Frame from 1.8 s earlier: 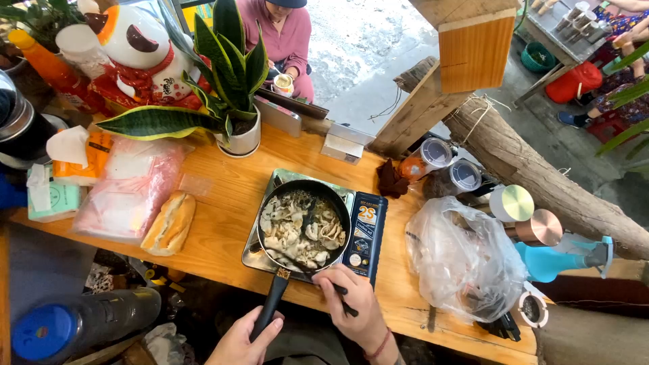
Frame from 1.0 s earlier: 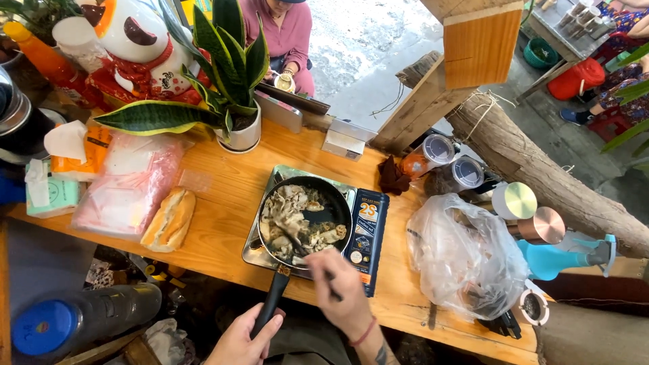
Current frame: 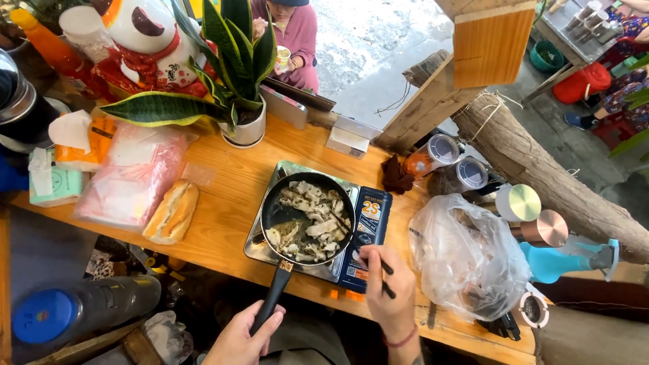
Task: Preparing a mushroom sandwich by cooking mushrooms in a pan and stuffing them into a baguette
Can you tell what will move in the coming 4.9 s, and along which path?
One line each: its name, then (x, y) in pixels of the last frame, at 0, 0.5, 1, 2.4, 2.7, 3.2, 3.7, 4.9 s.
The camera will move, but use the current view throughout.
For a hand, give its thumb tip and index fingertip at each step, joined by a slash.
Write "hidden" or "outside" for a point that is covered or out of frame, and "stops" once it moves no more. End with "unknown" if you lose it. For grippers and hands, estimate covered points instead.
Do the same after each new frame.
pair of black chopsticks: (363, 260) (336, 268) (326, 245) (340, 251) (343, 256) (301, 247) (308, 236) (391, 234)
left hand: (281, 312)/(285, 316) (283, 313)/(288, 316) (282, 316)/(286, 316) (283, 312)/(287, 316) (283, 314)/(286, 316) (284, 314)/(287, 314) (285, 314)/(287, 315) (271, 318)/(266, 291)
right hand: (375, 253)/(363, 252) (339, 265)/(330, 271) (327, 245)/(320, 246) (339, 256)/(331, 255) (344, 262)/(333, 263) (309, 256)/(301, 253) (315, 243)/(307, 242) (402, 226)/(388, 225)

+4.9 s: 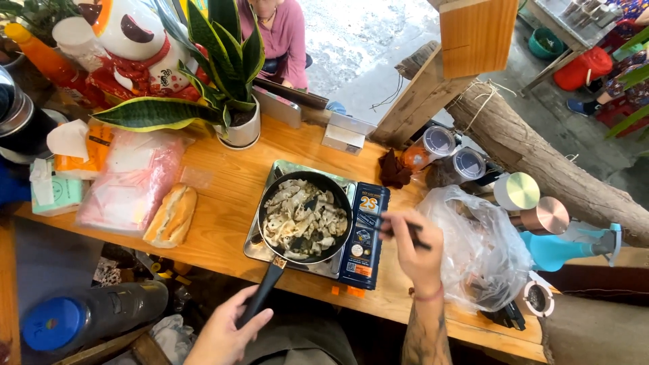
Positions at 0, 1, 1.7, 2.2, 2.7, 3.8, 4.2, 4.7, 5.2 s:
pair of black chopsticks: (385, 225) (338, 251) (334, 235) (327, 250) (321, 257) (320, 248) (345, 234) (327, 263) (331, 239)
left hand: (271, 314)/(266, 287) (246, 295)/(247, 274) (246, 296)/(248, 273) (277, 307)/(277, 289) stops
right hand: (396, 217)/(382, 217) (354, 240)/(345, 249) (345, 235)/(336, 235) (329, 250)/(323, 247) (315, 261)/(310, 255) (316, 251)/(311, 246) (342, 233)/(337, 226) (329, 266)/(324, 266) (340, 244)/(332, 242)

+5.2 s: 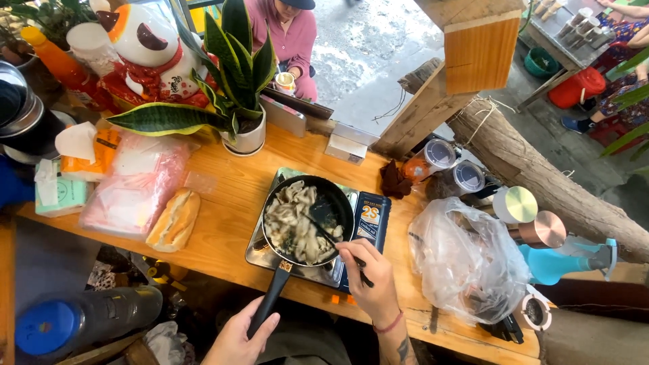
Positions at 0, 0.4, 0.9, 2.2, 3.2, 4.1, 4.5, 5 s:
pair of black chopsticks: (336, 246) (351, 229) (340, 265) (326, 248) (323, 254) (338, 250) (346, 255) (353, 241)
left hand: (278, 318)/(279, 299) (265, 316)/(266, 286) (260, 313)/(264, 290) (264, 307)/(266, 294) (270, 311)/(270, 298) (271, 310)/(271, 301) stops
right hand: (344, 251)/(336, 250) (357, 229)/(347, 224) (359, 258)/(345, 266) (334, 257)/(327, 254) (327, 254)/(320, 255) (355, 246)/(343, 248) (346, 254)/(338, 254) (359, 234)/(349, 232)

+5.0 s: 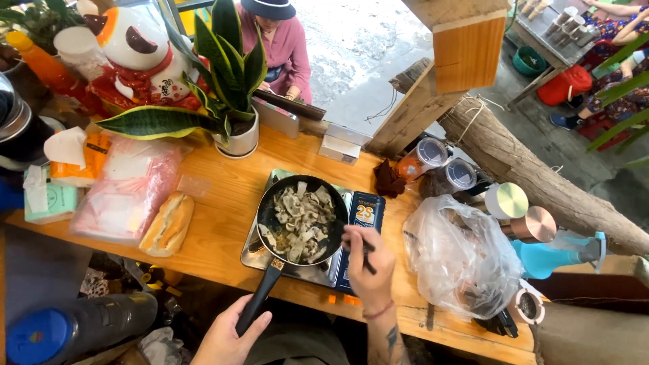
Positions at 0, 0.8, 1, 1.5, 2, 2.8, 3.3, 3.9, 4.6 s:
pair of black chopsticks: (349, 239) (392, 260) (392, 262) (345, 257) (343, 237) (381, 251) (387, 251) (376, 253) (354, 244)
left hand: (269, 312)/(268, 306) (272, 299)/(281, 310) (273, 299)/(285, 310) (256, 312)/(263, 304) (250, 311)/(258, 294) (257, 310)/(265, 299) (260, 310)/(268, 304) (276, 327)/(281, 309) (277, 326)/(282, 309)
right hand: (356, 232)/(345, 231) (437, 261)/(412, 260) (431, 259)/(409, 257) (365, 247)/(353, 251) (351, 232)/(340, 235) (407, 243)/(390, 246) (427, 245)/(406, 249) (379, 248)/(370, 242) (359, 236)/(349, 237)

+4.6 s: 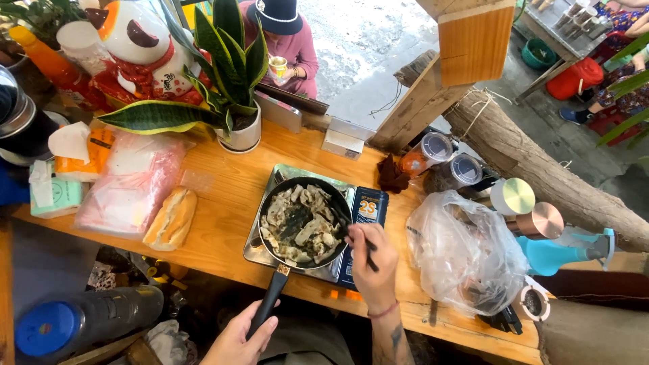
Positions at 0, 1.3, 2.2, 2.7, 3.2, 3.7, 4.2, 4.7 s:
pair of black chopsticks: (353, 238) (336, 278) (320, 264) (346, 250) (377, 254) (347, 262) (345, 238) (321, 267)
right hand: (358, 231)/(348, 231) (338, 274)/(331, 276) (324, 262)/(318, 263) (347, 248)/(339, 246) (386, 240)/(372, 240) (361, 253)/(348, 260) (351, 232)/(341, 234) (321, 265)/(313, 265)

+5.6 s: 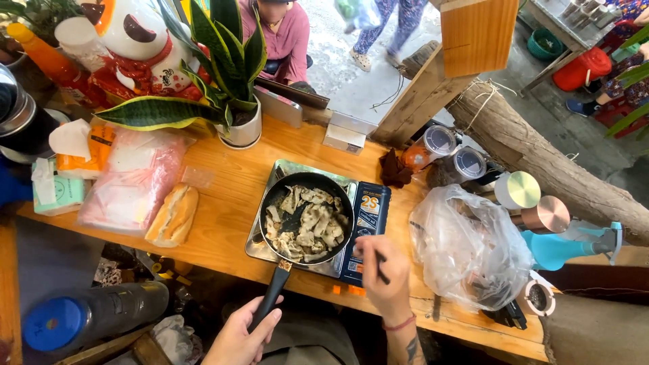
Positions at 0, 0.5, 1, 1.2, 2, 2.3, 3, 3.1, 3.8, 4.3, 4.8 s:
pair of black chopsticks: (365, 252) (323, 243) (365, 268) (339, 258) (348, 238) (327, 262) (366, 278) (360, 279) (338, 234) (327, 247) (336, 242)
left hand: (279, 311)/(285, 298) (280, 310)/(287, 298) (276, 312)/(284, 300) (273, 313)/(280, 298) (256, 311)/(260, 287) (256, 308)/(264, 290) (272, 314)/(277, 301) stops
right hand: (368, 243)/(355, 244) (322, 244)/(315, 244) (370, 254)/(355, 262) (351, 265)/(343, 264) (347, 235)/(338, 236) (338, 263)/(330, 269) (375, 267)/(359, 268) (367, 270)/(351, 273) (334, 234)/(330, 235) (326, 245)/(318, 246) (343, 244)/(337, 247)

